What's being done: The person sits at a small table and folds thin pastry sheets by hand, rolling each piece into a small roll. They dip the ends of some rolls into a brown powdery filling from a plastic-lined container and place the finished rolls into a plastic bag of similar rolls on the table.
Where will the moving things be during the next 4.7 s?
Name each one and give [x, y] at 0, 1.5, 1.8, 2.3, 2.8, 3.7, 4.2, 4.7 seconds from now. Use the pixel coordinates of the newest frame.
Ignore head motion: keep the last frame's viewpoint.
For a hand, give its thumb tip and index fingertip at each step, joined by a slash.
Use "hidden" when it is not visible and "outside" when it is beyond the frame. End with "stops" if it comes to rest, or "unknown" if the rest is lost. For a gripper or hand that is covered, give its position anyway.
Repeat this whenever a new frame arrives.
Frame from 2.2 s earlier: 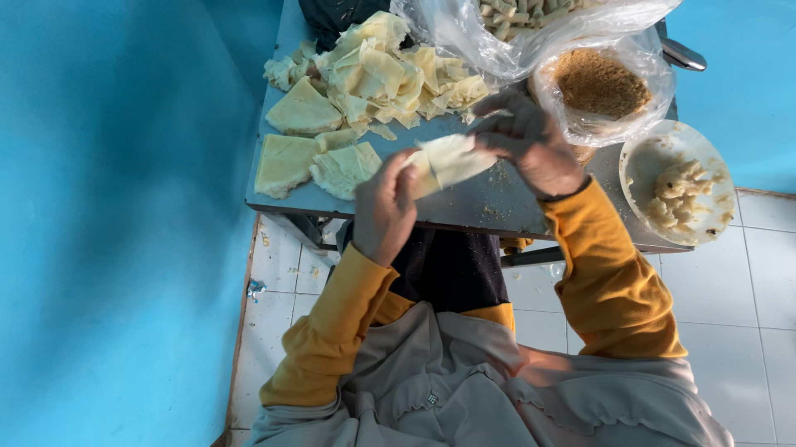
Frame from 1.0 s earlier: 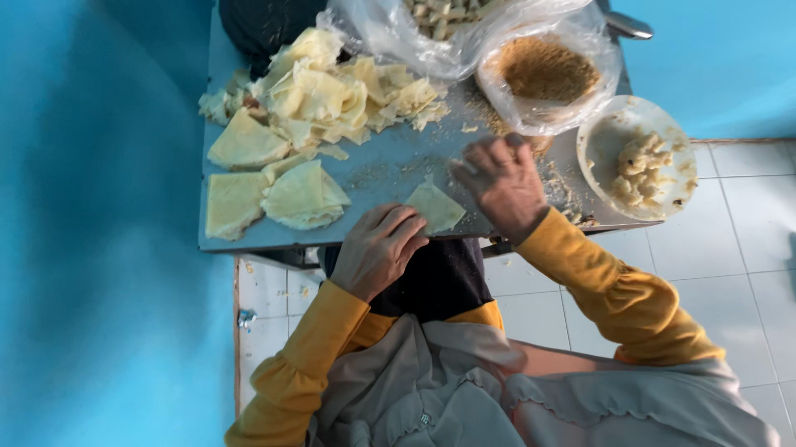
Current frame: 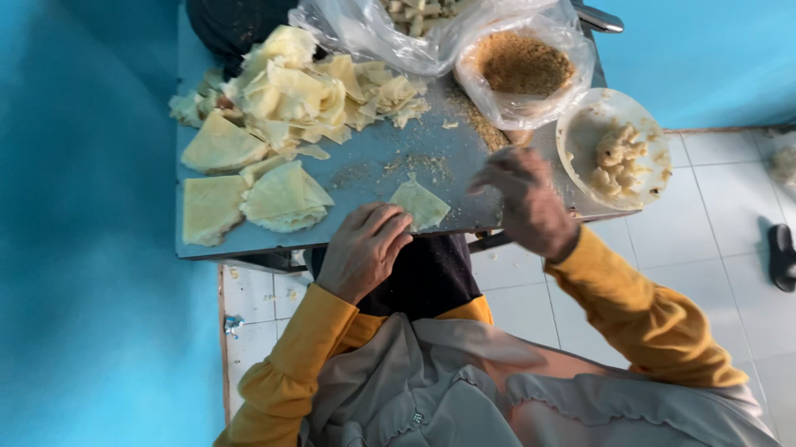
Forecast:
thin pale pastry sheet: [418, 205] [419, 208] [416, 211] [414, 209] [417, 203] [414, 194] [413, 192] [412, 184]
left hand: [409, 235]/[408, 217] [406, 240]/[407, 220] [396, 235]/[394, 223] [390, 221]/[374, 215] [396, 213]/[384, 212] [403, 216]/[408, 204] [405, 216]/[408, 201] [403, 207]/[403, 194]
right hand: [503, 191]/[479, 187] [508, 79]/[500, 63] [480, 84]/[480, 65] [421, 187]/[425, 173] [448, 206]/[449, 198] [426, 214]/[423, 195] [427, 206]/[422, 186] [425, 197]/[427, 179]

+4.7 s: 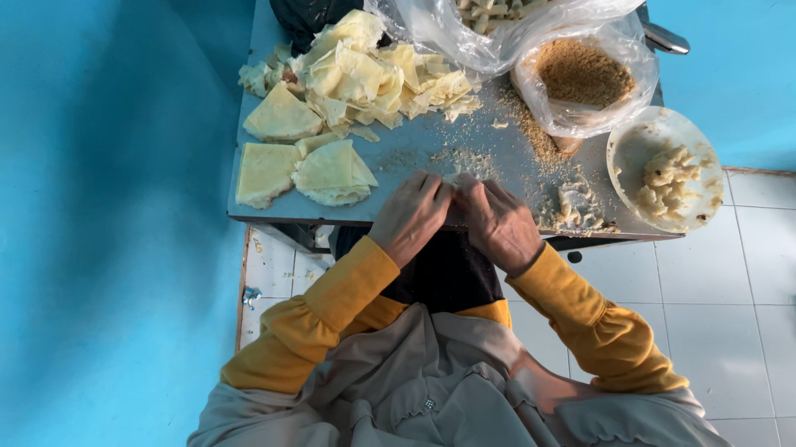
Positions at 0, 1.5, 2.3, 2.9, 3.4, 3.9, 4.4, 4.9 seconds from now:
thin pale pastry sheet: hidden [347, 173] [442, 191] [456, 201] [445, 206] stops
left hand: [438, 206]/[440, 193] [354, 195]/[344, 179] [361, 181]/[357, 169] [436, 232]/[437, 212] [425, 234]/[428, 216] [427, 230]/[432, 213] [427, 232]/[432, 216] [425, 234]/[424, 223]
right hand: [463, 198]/[468, 181] [524, 59]/[529, 14] [477, 184]/[459, 151] [615, 225]/[586, 196] [591, 223]/[568, 199] [480, 198]/[459, 181] [476, 208]/[459, 184] [569, 89]/[558, 73]

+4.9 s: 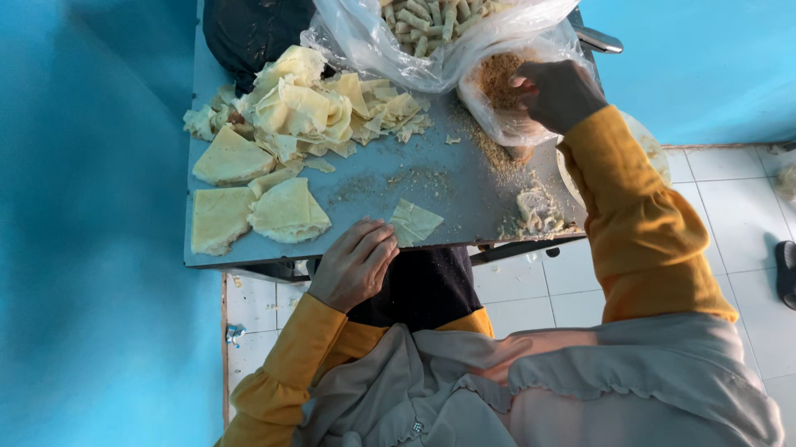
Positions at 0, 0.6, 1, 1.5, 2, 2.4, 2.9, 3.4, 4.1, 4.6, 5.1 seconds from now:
thin pale pastry sheet: [414, 222] [416, 221] [404, 220] [416, 216] [413, 212] [412, 213] [408, 208] [405, 211] [405, 210] [393, 200] hidden
left hand: [396, 251]/[394, 240] [394, 236]/[380, 229] [394, 232]/[383, 231] [399, 223]/[390, 224] [412, 239]/[414, 222] [404, 222]/[404, 210] [401, 228]/[400, 215] [395, 232]/[396, 217] [403, 240]/[395, 214] [361, 232]/[342, 206] [321, 252]/[313, 230]
right hand: [518, 93]/[506, 79] [511, 88]/[525, 66] [415, 226]/[413, 217] [442, 204]/[439, 194] [443, 213]/[432, 185] [414, 217]/[409, 191] [424, 218]/[415, 194] [420, 219]/[414, 199] [428, 225]/[412, 202] [407, 199]/[396, 164] [331, 213]/[308, 180]

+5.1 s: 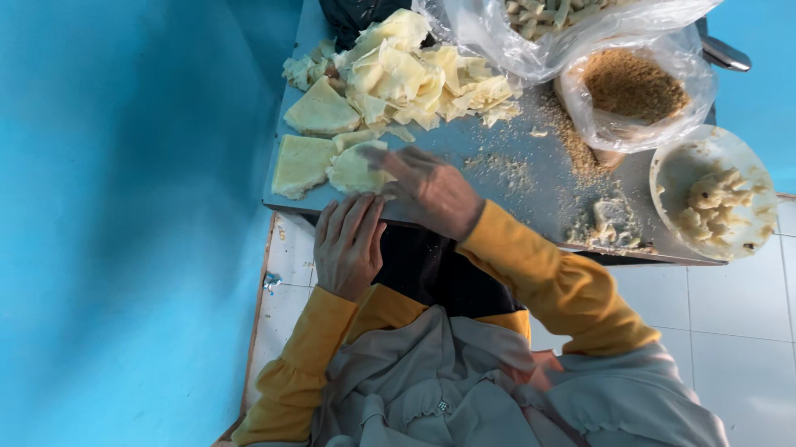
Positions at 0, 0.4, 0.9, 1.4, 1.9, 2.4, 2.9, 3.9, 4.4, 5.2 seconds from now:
thin pale pastry sheet: hidden [369, 161] [372, 160] [449, 188] [484, 202] [480, 204] [487, 198] [488, 202] [488, 206] [478, 199]
left hand: [381, 222]/[378, 199] [384, 212]/[379, 192] [387, 204]/[381, 183] [444, 185]/[451, 170] [459, 232]/[461, 211] [457, 231]/[463, 212] [463, 232]/[472, 212] [460, 235]/[471, 215] [456, 229]/[463, 210] [457, 210]/[448, 206]
right hand: [399, 186]/[385, 149] [406, 149]/[393, 99] [385, 146]/[371, 104] [474, 186]/[490, 126] [620, 223]/[600, 184] [606, 234]/[591, 206] [520, 217]/[507, 180] [644, 104]/[630, 91] [638, 102]/[631, 81] [499, 227]/[490, 212]

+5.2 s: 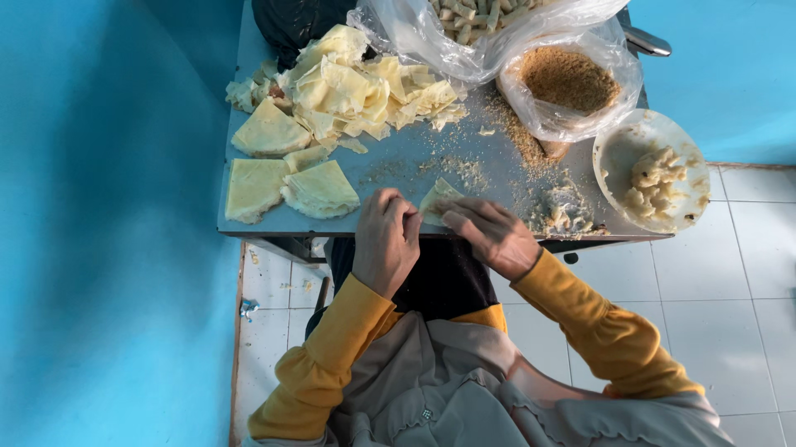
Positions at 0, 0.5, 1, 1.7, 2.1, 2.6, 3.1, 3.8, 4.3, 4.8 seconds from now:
left hand: [420, 216]/[410, 214] [425, 210]/[422, 202] [433, 219]/[441, 203] [432, 221]/[442, 206] [437, 210]/[439, 195] [434, 192]/[430, 188] [429, 198]/[427, 191] [436, 198]/[423, 152] [320, 219]/[320, 203] [317, 222]/[320, 197]
right hand: [462, 229]/[451, 215] [476, 198]/[474, 178] [481, 200]/[474, 173] [458, 220]/[452, 189] [448, 199]/[444, 155] [449, 199]/[447, 150] [455, 187]/[453, 146] [457, 205]/[445, 157] [489, 79]/[497, 29] [338, 183]/[322, 141]

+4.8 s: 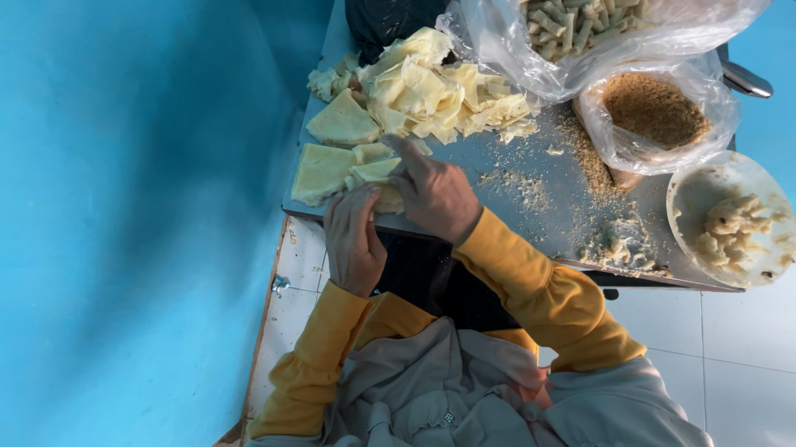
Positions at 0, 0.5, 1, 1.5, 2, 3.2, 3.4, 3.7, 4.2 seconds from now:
thin pale pastry sheet: [382, 181] [397, 168] [491, 142] [473, 213] [487, 212] [504, 212] stops
left hand: [369, 212]/[377, 190] [390, 205]/[390, 173] [405, 198]/[405, 178] [459, 206]/[465, 200] [404, 182]/[403, 157] [476, 236]/[484, 221] stops
right hand: [396, 179]/[388, 136] [409, 167]/[406, 130] [506, 144]/[514, 108] [497, 214]/[521, 164] [522, 217]/[521, 187] [552, 186]/[520, 185] [513, 207]/[501, 193] [529, 213]/[509, 184] [637, 141]/[608, 127]

